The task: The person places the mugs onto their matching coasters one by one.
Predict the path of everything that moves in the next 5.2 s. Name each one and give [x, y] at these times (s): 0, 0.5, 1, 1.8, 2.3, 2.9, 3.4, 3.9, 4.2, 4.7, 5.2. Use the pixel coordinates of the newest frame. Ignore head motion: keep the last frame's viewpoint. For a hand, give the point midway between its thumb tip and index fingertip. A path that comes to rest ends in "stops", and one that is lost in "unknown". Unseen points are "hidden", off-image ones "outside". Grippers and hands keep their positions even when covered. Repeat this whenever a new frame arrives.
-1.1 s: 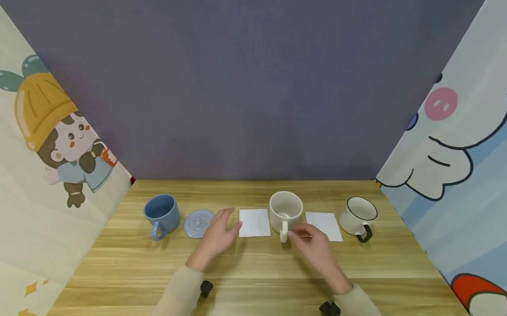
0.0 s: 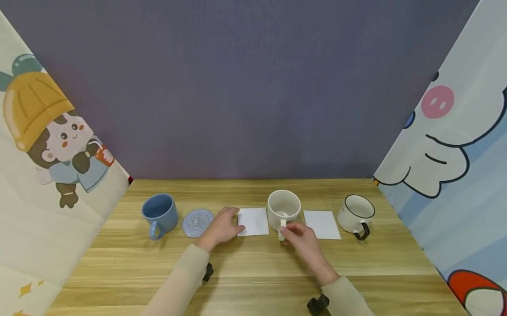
cream mug: [284, 211] [283, 211] [284, 211] [284, 211] [282, 210] [280, 207] [276, 204] [273, 205] [270, 204] [266, 205] [264, 204]
right hand: [284, 231] [283, 230] [282, 228] [285, 229] [285, 229] [283, 224] [278, 222] [274, 222] [271, 222] [267, 222] [264, 221]

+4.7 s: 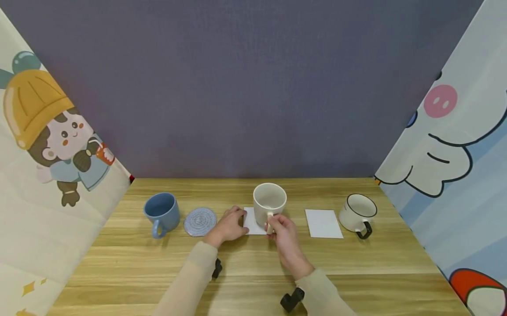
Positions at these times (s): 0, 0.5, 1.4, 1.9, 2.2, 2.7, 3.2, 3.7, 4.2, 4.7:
cream mug: [269, 205] [267, 204] [266, 204] [263, 204] stops
right hand: [270, 221] [266, 220] [265, 219] [263, 220] [263, 221] [260, 223] [258, 224] [258, 224] [259, 225] [264, 227]

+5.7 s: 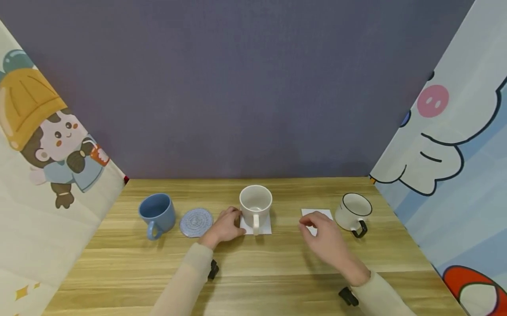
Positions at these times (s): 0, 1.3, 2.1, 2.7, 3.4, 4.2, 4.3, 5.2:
left hand: [246, 223] [246, 223] [248, 223] [239, 217] [239, 200] [277, 201] [281, 203] [305, 217]
right hand: [302, 227] [363, 221] [369, 224] [363, 224] stops

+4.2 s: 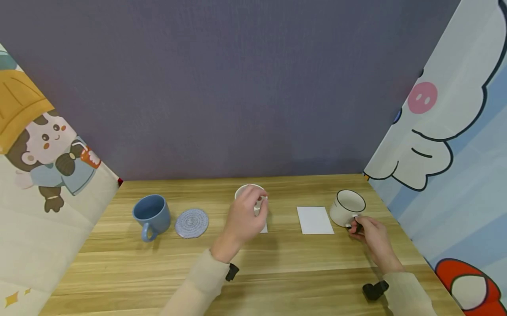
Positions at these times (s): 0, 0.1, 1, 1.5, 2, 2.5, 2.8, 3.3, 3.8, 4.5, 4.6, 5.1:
left hand: [269, 200] [274, 202] [298, 216] [299, 213] [302, 213] [305, 216] [306, 219] [306, 222] stops

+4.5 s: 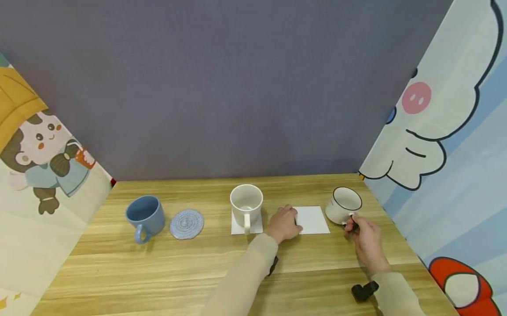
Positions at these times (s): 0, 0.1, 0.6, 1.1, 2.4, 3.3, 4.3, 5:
white mug with black rim and handle: [344, 206] [344, 205] [337, 204] [329, 205] [316, 208] stops
left hand: [302, 224] [302, 223] [302, 225] [303, 223] [302, 223] [302, 224] [294, 219] [280, 208]
right hand: [354, 220] [355, 219] [350, 218] [341, 218] [325, 222] stops

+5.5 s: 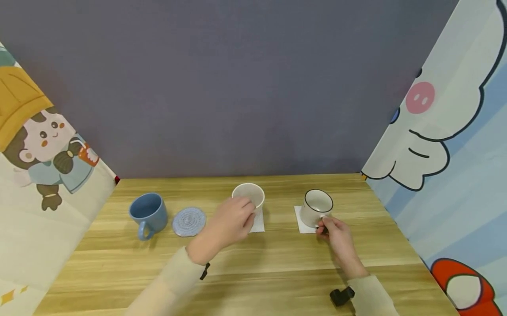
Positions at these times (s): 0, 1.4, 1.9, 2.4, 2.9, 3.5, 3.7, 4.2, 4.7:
left hand: [255, 216] [152, 219] [138, 227] [142, 227] [145, 227] stops
right hand: [325, 223] [325, 223] [325, 222] [330, 222] [334, 215] [307, 212] [299, 212] [280, 211] [258, 209]

